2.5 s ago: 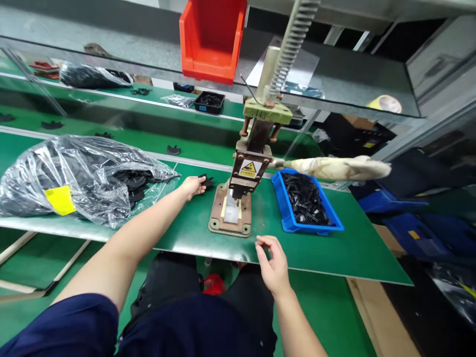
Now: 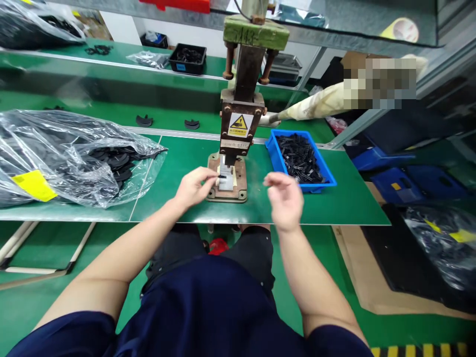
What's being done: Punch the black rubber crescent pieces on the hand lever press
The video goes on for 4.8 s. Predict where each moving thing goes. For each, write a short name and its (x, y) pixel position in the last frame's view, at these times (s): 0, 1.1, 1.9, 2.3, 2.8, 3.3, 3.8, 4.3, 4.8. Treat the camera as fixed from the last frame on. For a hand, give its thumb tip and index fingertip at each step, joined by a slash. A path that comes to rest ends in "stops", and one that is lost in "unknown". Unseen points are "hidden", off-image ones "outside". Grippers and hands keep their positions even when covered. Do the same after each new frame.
cloth-wrapped press lever: (338, 97) (273, 159) stops
black rubber crescent piece: hidden hidden (160, 149) (177, 165) (208, 172) (220, 169) (221, 170) (225, 172) (225, 172)
black rubber crescent piece: hidden hidden hidden hidden (153, 156) (153, 156) (153, 156) (150, 156) (170, 162)
left hand: (217, 181)/(220, 179) (193, 167)/(195, 162) (163, 156)/(158, 149) (174, 165)/(176, 164) (212, 172)/(208, 167) (230, 168)/(217, 166) (231, 170)/(222, 167) (151, 162)/(154, 154) (169, 165)/(169, 162)
right hand: (270, 189)/(273, 177) (263, 196)/(269, 202) stops

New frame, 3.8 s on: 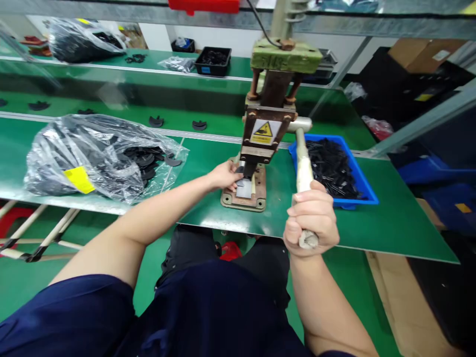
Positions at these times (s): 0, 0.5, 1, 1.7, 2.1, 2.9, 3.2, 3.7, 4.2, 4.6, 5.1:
cloth-wrapped press lever: (304, 175) (306, 174) (305, 174) (303, 173) (303, 174) (303, 174) (308, 167) (409, 106) stops
black rubber crescent piece: (240, 177) (244, 179) (244, 179) (244, 179) (244, 179) (244, 179) (244, 179) (244, 193) (242, 202) (235, 199) (232, 215)
black rubber crescent piece: (173, 161) (173, 158) (191, 166) (227, 169) (229, 172) (227, 172) (221, 175) (140, 197) (121, 231) (169, 235) (204, 232)
left hand: (250, 177)/(241, 173) (174, 164)/(177, 155) (189, 168)/(189, 165) (238, 171)/(229, 173) (241, 173)/(233, 174) (244, 174)/(233, 176) (244, 174)/(234, 177) (228, 186)/(217, 192) (233, 201)/(223, 205) (233, 203)/(222, 206) (241, 204)/(234, 204)
right hand: (290, 219)/(295, 224) (290, 217)/(295, 222) (290, 218)/(294, 222) (291, 220)/(293, 223) (291, 219)/(292, 222) (292, 220)/(292, 223) (316, 207)/(327, 194) (238, 197)/(243, 186) (236, 209)/(238, 203) (241, 214)/(241, 207) (247, 217)/(247, 208)

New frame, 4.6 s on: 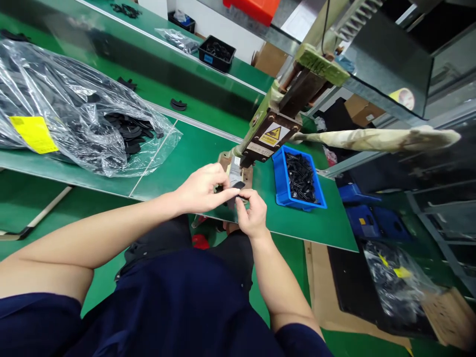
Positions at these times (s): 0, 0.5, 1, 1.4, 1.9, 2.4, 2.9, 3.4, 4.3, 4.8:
black rubber crescent piece: (238, 186) (240, 199) (227, 130) (239, 124) stops
small thin black strip: hidden hidden hidden hidden (297, 182) (305, 185) (257, 215) (241, 218) (234, 219) (232, 217)
left hand: (235, 190)/(224, 192) (242, 192)/(232, 192) (218, 132)/(215, 135) (213, 143)/(210, 146) (191, 160)/(186, 161) (193, 161)/(188, 161) (228, 202)/(227, 187) (237, 225)/(245, 218) (234, 219)/(227, 218) (233, 219)/(228, 216)
right hand: (237, 201)/(237, 196) (240, 205)/(241, 197) (263, 213)/(262, 208) (296, 203)/(294, 202) (294, 182)/(299, 180) (303, 184)/(303, 183) (256, 219)/(258, 214) (243, 224)/(245, 217) (233, 223)/(233, 217) (235, 221)/(234, 215)

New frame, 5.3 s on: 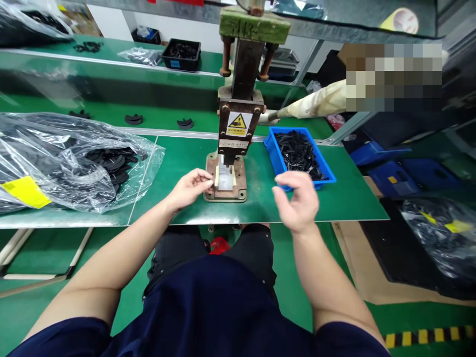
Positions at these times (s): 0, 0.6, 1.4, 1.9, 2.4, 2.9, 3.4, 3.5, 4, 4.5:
cloth-wrapped press lever: (341, 96) (319, 124) (272, 157) (273, 156) (274, 156) (277, 159) stops
small thin black strip: (213, 180) (226, 170) hidden hidden hidden hidden hidden hidden hidden hidden
black rubber crescent piece: hidden hidden hidden (141, 150) (155, 161) (165, 154) (198, 168) (202, 166) (219, 166) (222, 171)
left hand: (214, 183)/(213, 179) (220, 171)/(224, 173) (170, 160)/(167, 159) (145, 151)/(143, 149) (153, 164)/(157, 159) (166, 156)/(168, 153) (203, 171)/(196, 171) (207, 167)/(199, 168) (228, 167)/(216, 168) (227, 170)/(223, 169)
right hand: (274, 191)/(277, 180) (340, 119)/(329, 135) (262, 198)/(267, 198) (264, 195)/(270, 202) (262, 197)/(270, 203) (264, 199)/(270, 204) stops

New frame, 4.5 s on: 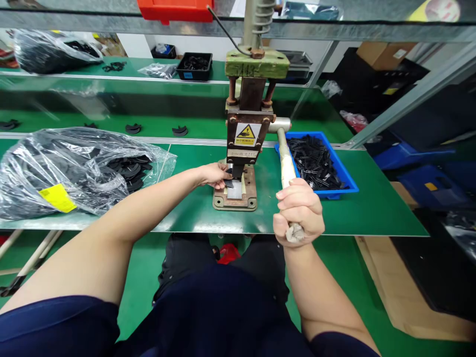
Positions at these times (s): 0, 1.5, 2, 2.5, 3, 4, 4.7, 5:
cloth-wrapped press lever: (288, 171) (282, 169) (281, 170) (280, 169) (279, 169) (326, 100) (355, 104) (355, 104)
black rubber crescent piece: (230, 178) (232, 180) (232, 180) (232, 180) (232, 180) (231, 179) (229, 207) (229, 212)
black rubber crescent piece: hidden (143, 163) (219, 172) (221, 176) (223, 178) (225, 179) (217, 206) (220, 211)
left hand: (235, 178)/(231, 177) (144, 168)/(143, 162) (221, 176)/(217, 177) (228, 174)/(220, 176) (231, 175)/(221, 175) (232, 174)/(226, 177) (228, 202)/(219, 204) (232, 205)/(220, 208)
right hand: (274, 214)/(279, 220) (271, 211)/(279, 217) (272, 210)/(280, 218) (271, 210)/(280, 217) (274, 212)/(280, 217) (337, 109)/(385, 31) (225, 206)/(231, 205) (233, 214)/(233, 209)

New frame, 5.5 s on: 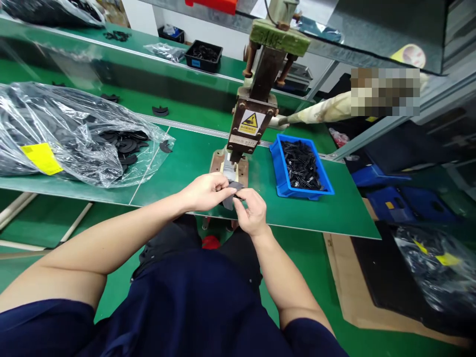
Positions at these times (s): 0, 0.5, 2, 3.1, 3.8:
black rubber crescent piece: (235, 187) (213, 178) (205, 115) stops
small thin black strip: hidden hidden (299, 170) (234, 205) (220, 183)
left hand: (236, 191)/(219, 195) (218, 171)/(209, 179) (203, 163)/(200, 163) (231, 212)/(235, 204) (221, 183)/(218, 180)
right hand: (234, 202)/(232, 198) (245, 201)/(245, 190) (294, 172)/(300, 169) (242, 211)/(242, 190) (291, 174)/(300, 158)

